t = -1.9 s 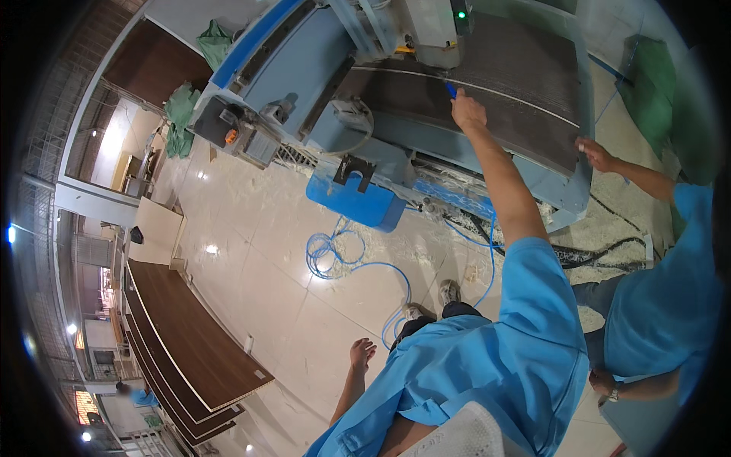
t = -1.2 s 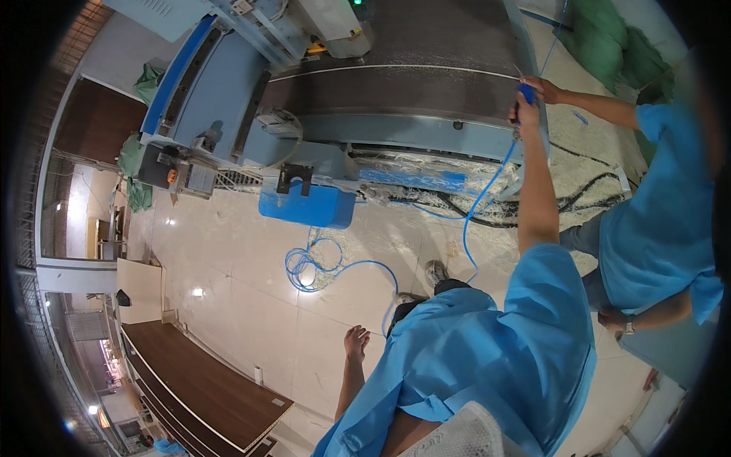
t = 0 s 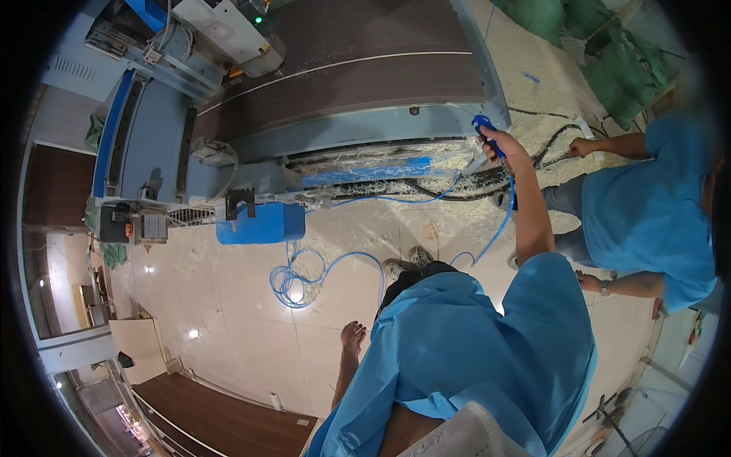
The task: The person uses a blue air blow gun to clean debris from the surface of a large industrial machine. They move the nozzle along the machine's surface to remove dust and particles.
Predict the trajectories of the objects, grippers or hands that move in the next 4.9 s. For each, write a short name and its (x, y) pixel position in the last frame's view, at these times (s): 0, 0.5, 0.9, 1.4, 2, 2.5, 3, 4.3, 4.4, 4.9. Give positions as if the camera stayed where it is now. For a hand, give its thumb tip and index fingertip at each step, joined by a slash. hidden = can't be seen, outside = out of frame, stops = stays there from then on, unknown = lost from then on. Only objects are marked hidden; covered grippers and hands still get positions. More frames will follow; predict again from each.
blue air blow gun: (484, 128) (510, 139) (508, 121) (495, 126) (498, 129) (414, 139) (404, 104) (351, 56) (337, 66) (350, 83)
left hand: (353, 322)/(357, 321) (387, 242)/(384, 235) (443, 102)/(434, 88) (457, 65)/(449, 55) (454, 69)/(448, 58) (378, 207)/(366, 197) (356, 364)/(360, 366) (310, 290)/(316, 288) (312, 284)/(318, 282) (350, 335)/(354, 333)
right hand: (485, 123)/(488, 136) (501, 136)/(498, 148) (506, 123)/(499, 132) (499, 129)/(496, 133) (500, 131)/(496, 137) (416, 139)/(419, 149) (400, 99)/(397, 111) (349, 52)/(354, 61) (336, 64)/(344, 72) (347, 84)/(356, 94)

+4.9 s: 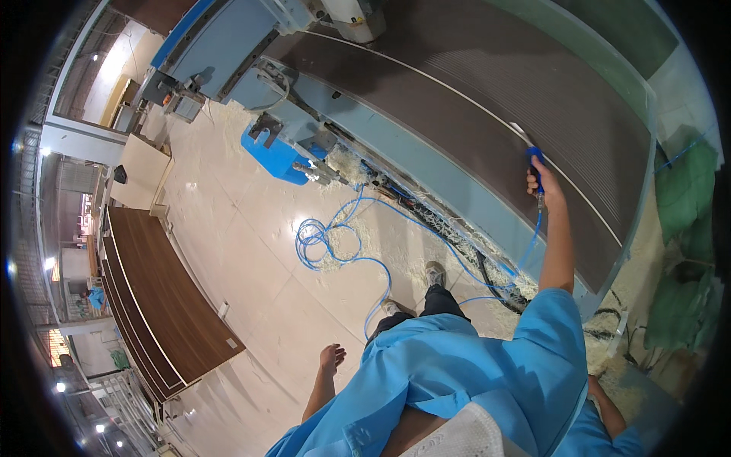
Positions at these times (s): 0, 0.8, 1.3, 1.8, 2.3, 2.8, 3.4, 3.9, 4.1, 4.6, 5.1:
blue air blow gun: (535, 159) (489, 164) (557, 171) (554, 118) (500, 80) (473, 145) (387, 155) (363, 134) (352, 118) (376, 89) (421, 75)
left hand: (336, 344)/(340, 344) (310, 303)/(316, 303) (313, 235)/(317, 237) (376, 190)/(379, 189) (365, 207)/(367, 208) (350, 237)/(353, 237) (286, 243)/(291, 243) (287, 251)/(293, 252) (285, 242)/(291, 243) (279, 227)/(284, 229) (282, 237)/(287, 239)
right hand: (532, 157)/(530, 173) (488, 159)/(479, 171) (561, 165)/(549, 167) (552, 111)/(544, 113) (501, 77)/(498, 89) (472, 143)/(475, 160) (390, 149)/(380, 161) (363, 127)/(351, 136) (353, 112)/(345, 124) (377, 83)/(370, 94) (422, 69)/(416, 78)

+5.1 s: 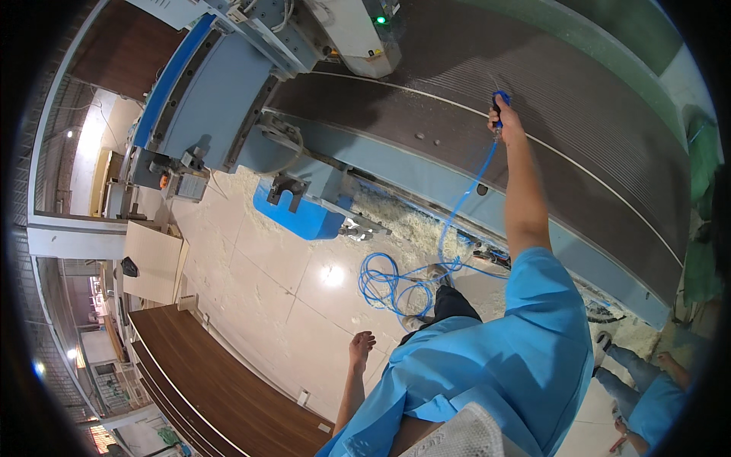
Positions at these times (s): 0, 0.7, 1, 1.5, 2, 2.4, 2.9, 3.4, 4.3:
blue air blow gun: (500, 103) (507, 213) (466, 222) (465, 209) (415, 163) (400, 152) (391, 178) (368, 160) (451, 201)
left hand: (367, 333)/(371, 332) (358, 333)/(363, 331) (344, 349)/(349, 347) (349, 359)/(354, 357) (336, 347)/(342, 343) (307, 354)/(313, 352) (305, 358)/(310, 356) (268, 336)/(273, 335) (259, 312)/(264, 312)
right hand: (499, 95)/(495, 108) (508, 209)/(507, 226) (468, 217)/(465, 232) (468, 200)/(458, 211) (408, 154)/(400, 170) (385, 147)/(381, 163) (382, 186)/(398, 186) (361, 160)/(366, 168) (451, 192)/(443, 198)

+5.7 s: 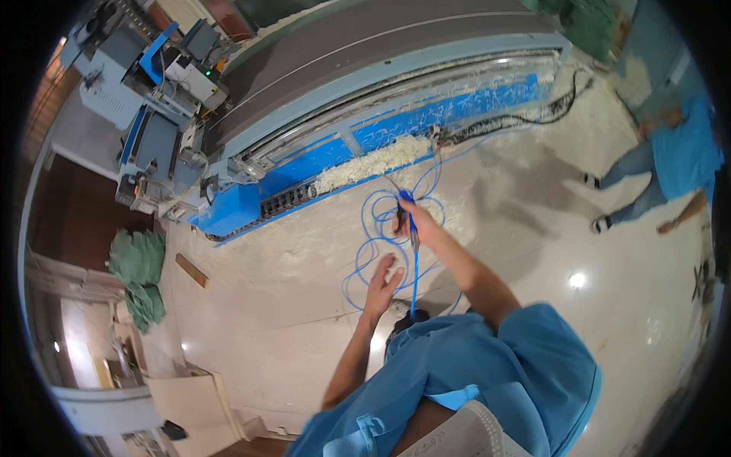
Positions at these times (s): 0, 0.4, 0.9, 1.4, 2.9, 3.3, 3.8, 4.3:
blue air blow gun: (407, 203) (521, 226) (535, 222) (582, 197) (419, 72) (344, 82) (345, 70) (343, 56)
blue air hose: (386, 234) (410, 244) (413, 245) (404, 244) (391, 227) (349, 196) (331, 182) (326, 170)
left hand: (401, 272)/(395, 261) (525, 274)/(527, 283) (536, 278)/(529, 286) (383, 354)/(379, 355) (413, 308)/(415, 314) (373, 267)/(378, 272) (358, 257)/(364, 263) (320, 239)/(324, 247)
right hand: (403, 199)/(399, 212) (532, 224)/(506, 234) (545, 217)/(519, 227) (586, 191)/(565, 200) (427, 70)/(411, 78) (350, 75)/(350, 87) (350, 67)/(341, 75) (349, 55)/(339, 62)

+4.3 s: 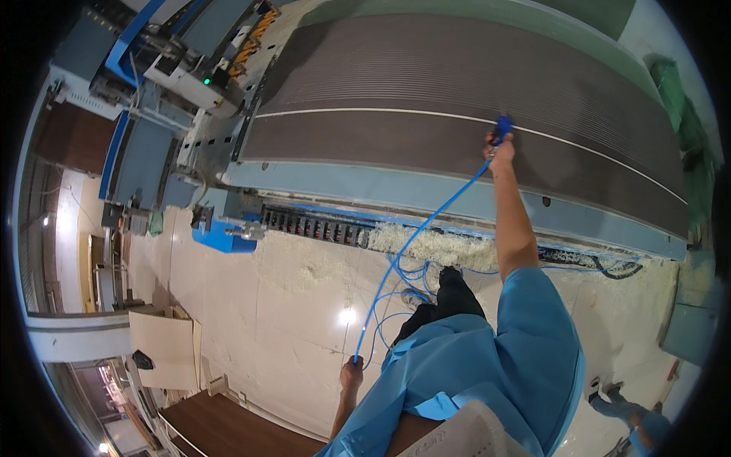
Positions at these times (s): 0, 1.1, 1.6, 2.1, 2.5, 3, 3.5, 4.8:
blue air blow gun: (501, 129) (408, 70) (423, 45) (345, 56) (333, 91) (469, 128) (671, 267) hidden
blue air hose: (396, 262) (426, 264) (365, 212) (354, 223) (355, 248) (403, 284) (467, 308) (652, 356)
left hand: (360, 357)/(360, 360) (390, 325)/(389, 328) (391, 292)/(389, 296) (394, 306)/(393, 310) (392, 330)/(391, 334) (375, 358)/(374, 359) (407, 350)/(404, 347) (639, 373)/(632, 375)
right hand: (509, 134)/(492, 135) (419, 68)/(413, 83) (431, 48)/(416, 50) (354, 52)/(347, 61) (339, 84)/(341, 99) (479, 124)/(478, 150) (668, 267)/(657, 277) unknown

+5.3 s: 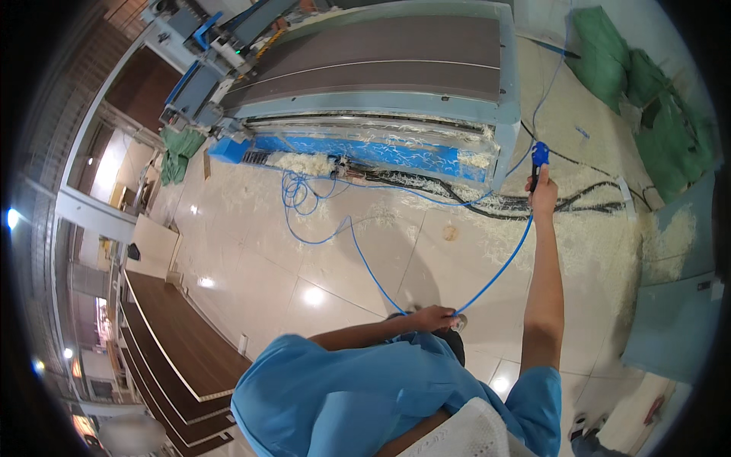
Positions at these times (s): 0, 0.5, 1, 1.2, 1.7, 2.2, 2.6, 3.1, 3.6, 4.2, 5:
blue air blow gun: (538, 159) (530, 214) (529, 331) (519, 361) (456, 376) (464, 360) (448, 371) (446, 359) (474, 332) (491, 321) (491, 321)
blue air hose: (371, 274) (365, 314) (375, 372) (398, 385) (413, 380) (398, 365) (397, 363) (396, 348) (394, 350) (405, 344) (405, 344)
left hand: (455, 319)/(453, 324) (428, 385)/(423, 385) (443, 429)/(440, 425) (470, 434)/(467, 434) (475, 421)/(468, 418) (444, 409)/(444, 412) (439, 403)/(440, 407) (446, 388)/(443, 391) (464, 364)/(463, 364) (465, 404)/(462, 404) (495, 443)/(494, 438)
right hand: (543, 167)/(529, 186) (540, 253)/(520, 268) (543, 351)/(528, 361) (543, 380)/(527, 385) (541, 412)/(536, 415) (530, 413)/(526, 413) (536, 418)/(531, 418) (530, 423)/(527, 423) (529, 436)/(524, 435) (522, 449)/(521, 451) outside

